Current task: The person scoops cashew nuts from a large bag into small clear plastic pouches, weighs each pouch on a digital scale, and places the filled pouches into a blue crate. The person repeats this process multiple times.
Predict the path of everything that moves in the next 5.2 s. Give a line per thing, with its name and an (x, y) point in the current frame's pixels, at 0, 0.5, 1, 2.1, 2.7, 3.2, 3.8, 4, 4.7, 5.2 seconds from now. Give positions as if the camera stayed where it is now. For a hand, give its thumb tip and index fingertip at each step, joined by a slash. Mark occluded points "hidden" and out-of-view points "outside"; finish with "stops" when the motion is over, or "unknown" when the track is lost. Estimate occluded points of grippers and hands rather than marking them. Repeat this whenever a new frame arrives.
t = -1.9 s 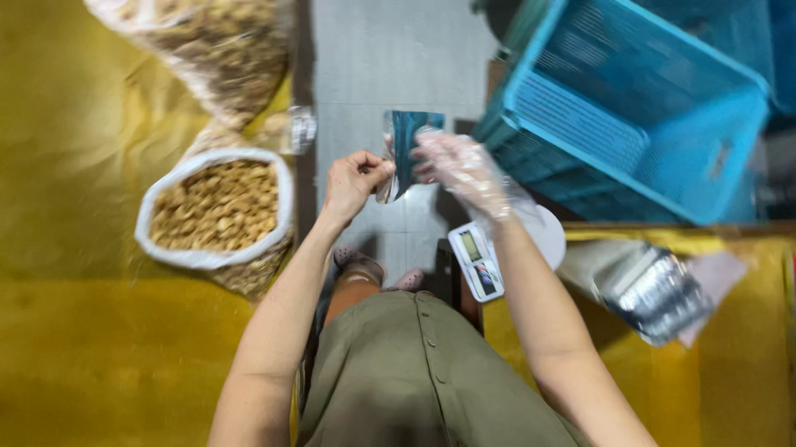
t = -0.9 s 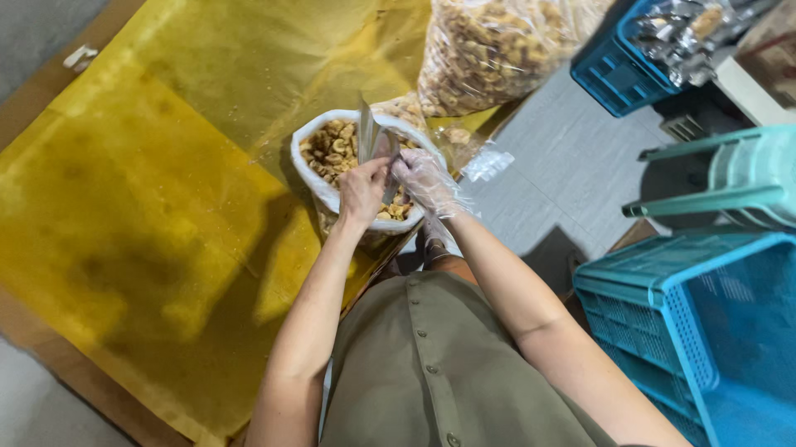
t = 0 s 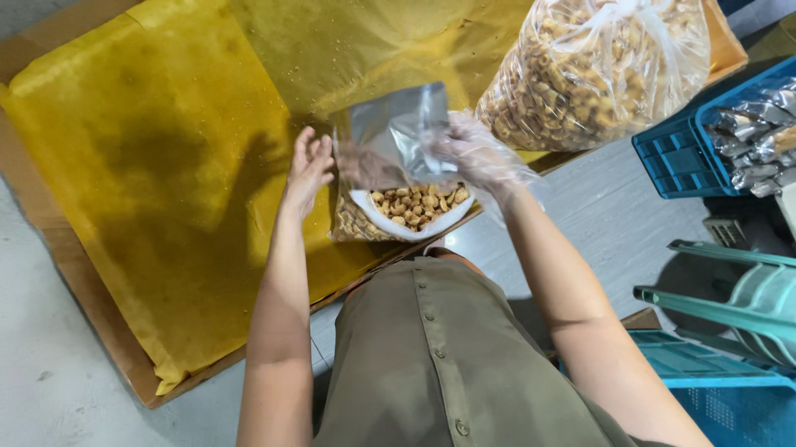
clear and silver plastic pouch: (392, 137) (390, 136) (386, 137) (386, 130) (383, 132) (383, 134) (390, 144) (401, 134) (408, 136) (387, 148)
left hand: (327, 142)/(309, 129) (307, 151)/(317, 142) (313, 154)/(320, 145) (346, 141)/(351, 136) (343, 140)/(350, 138) (349, 143)/(352, 137) (357, 146)/(348, 132) (338, 154)/(340, 142) (332, 145)/(343, 150) (374, 160)/(375, 155)
right hand: (427, 143)/(419, 126) (446, 137)/(444, 129) (439, 132)/(438, 131) (418, 139)/(410, 131) (414, 142)/(403, 135) (412, 141)/(408, 147) (418, 140)/(411, 142) (453, 126)/(450, 123) (469, 131)/(465, 125) (395, 145)/(390, 145)

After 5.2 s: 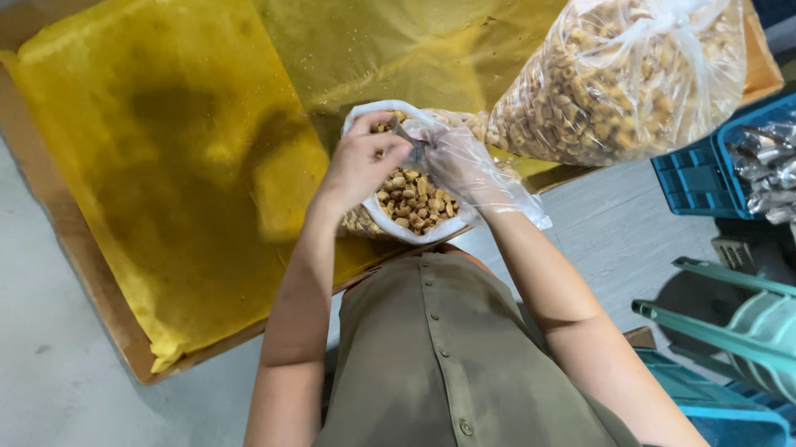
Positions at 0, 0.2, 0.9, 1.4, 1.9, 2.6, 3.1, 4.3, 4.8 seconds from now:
clear and silver plastic pouch: (412, 143) (395, 122) (287, 141) (304, 143) (318, 154) (373, 173) (408, 177) (394, 170) (375, 166)
left hand: (398, 154)/(398, 149) (366, 121)/(382, 113) (259, 159)/(261, 121) (278, 159)/(286, 121) (293, 170)/(303, 133) (368, 187)/(368, 151) (411, 204)/(407, 163) (381, 188)/(382, 152) (365, 181)/(363, 141)
right hand: (421, 140)/(415, 140) (406, 111)/(398, 107) (344, 182)/(341, 145) (359, 198)/(373, 158) (372, 228)/(368, 194) (407, 182)/(415, 159) (447, 169)/(469, 151) (422, 189)/(430, 170) (451, 162)/(467, 148)

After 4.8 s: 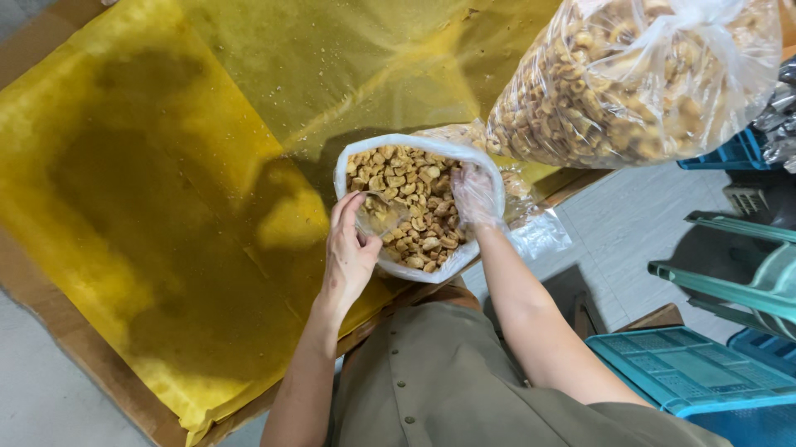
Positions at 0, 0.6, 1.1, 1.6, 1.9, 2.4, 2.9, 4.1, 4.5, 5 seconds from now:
clear and silver plastic pouch: (378, 217) (377, 215) (373, 218) (385, 224) (426, 229) (427, 226) (428, 231) (391, 223) (386, 227) (409, 224)
left hand: (370, 236)/(359, 192) (368, 238)/(357, 194) (364, 242)/(354, 198) (378, 245)/(365, 198) (423, 249)/(405, 202) (430, 250)/(408, 201) (424, 249)/(411, 202) (376, 241)/(376, 201) (375, 242)/(377, 202) (397, 247)/(395, 198)
right hand: (455, 172)/(470, 153) (414, 216)/(429, 181) (398, 219)/(404, 187) (424, 193)/(428, 185) (463, 216)/(460, 212) (470, 229)/(450, 231) (462, 248)/(440, 247) (416, 253)/(421, 212) (421, 245)/(428, 212) (469, 206)/(476, 183)

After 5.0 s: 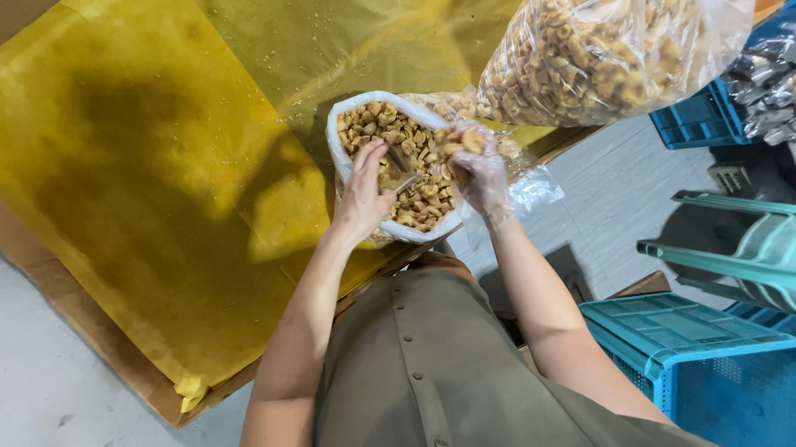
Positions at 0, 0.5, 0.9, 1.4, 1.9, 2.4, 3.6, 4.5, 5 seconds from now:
clear and silver plastic pouch: (396, 173) (421, 163) (430, 161) (417, 159) (405, 157) (392, 178) (337, 181) (476, 265) outside
left hand: (384, 194)/(383, 147) (426, 186)/(405, 142) (423, 178)/(411, 137) (407, 172)/(410, 139) (388, 182)/(394, 144) (373, 189)/(381, 153) (322, 200)/(321, 163) (462, 269)/(492, 251) outside
right hand: (451, 153)/(459, 131) (461, 145)/(470, 136) (477, 121)/(490, 117) (463, 121)/(470, 117) (465, 122)/(447, 114) (486, 98)/(479, 92) (373, 163)/(375, 151) (546, 248)/(536, 235) outside

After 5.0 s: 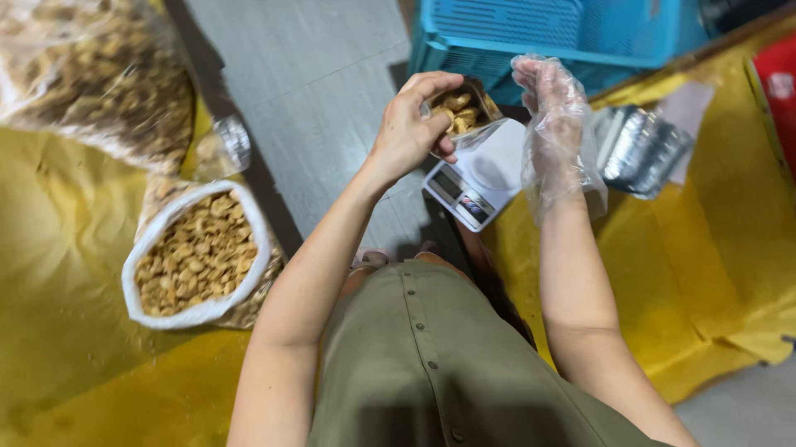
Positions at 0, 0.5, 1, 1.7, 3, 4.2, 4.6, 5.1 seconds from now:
clear and silver plastic pouch: (461, 112) (547, 75) (569, 77) (529, 78) (210, 223) (138, 259) (128, 265) (137, 272)
left hand: (444, 118)/(460, 85) (539, 69)/(553, 46) (579, 60)/(581, 23) (518, 79)/(523, 61) (126, 241)/(113, 232) (66, 284)/(57, 278) (49, 340)/(45, 296) (116, 313)/(65, 349)
right hand: (543, 66)/(525, 67) (603, 61)/(586, 56) (616, 55)/(596, 50) (583, 71)/(569, 66) (281, 191)/(268, 194) (217, 219)/(208, 220) (223, 224)/(212, 228) (229, 230)/(219, 232)

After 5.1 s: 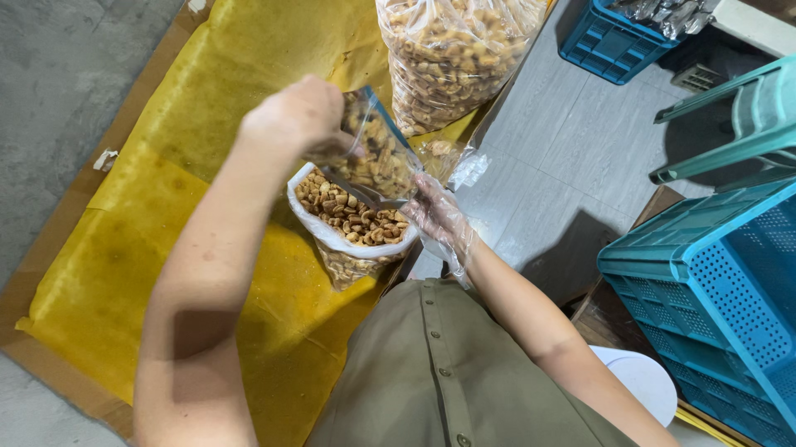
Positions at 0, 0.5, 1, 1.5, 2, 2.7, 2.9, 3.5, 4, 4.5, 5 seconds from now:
clear and silver plastic pouch: (372, 149) (372, 149) (369, 141) (388, 186) (403, 234) (411, 228) (408, 236) stops
left hand: (358, 156)/(319, 146) (361, 147)/(335, 142) (355, 95)/(344, 112) (370, 145)/(358, 141) (389, 192)/(399, 171) (394, 171)/(404, 181) (397, 178)/(416, 173) (418, 198)/(421, 189) (399, 201)/(405, 189) (390, 199)/(399, 202) (411, 194)/(415, 183)
right hand: (421, 181)/(412, 176) (418, 179)/(410, 177) (417, 181)/(407, 177) (431, 120)/(410, 120) (413, 169)/(405, 169) (426, 172)/(425, 175) (432, 179)/(422, 171) (434, 180)/(427, 170) (422, 184)/(427, 183) (421, 187)/(419, 181) (428, 180)/(419, 174)

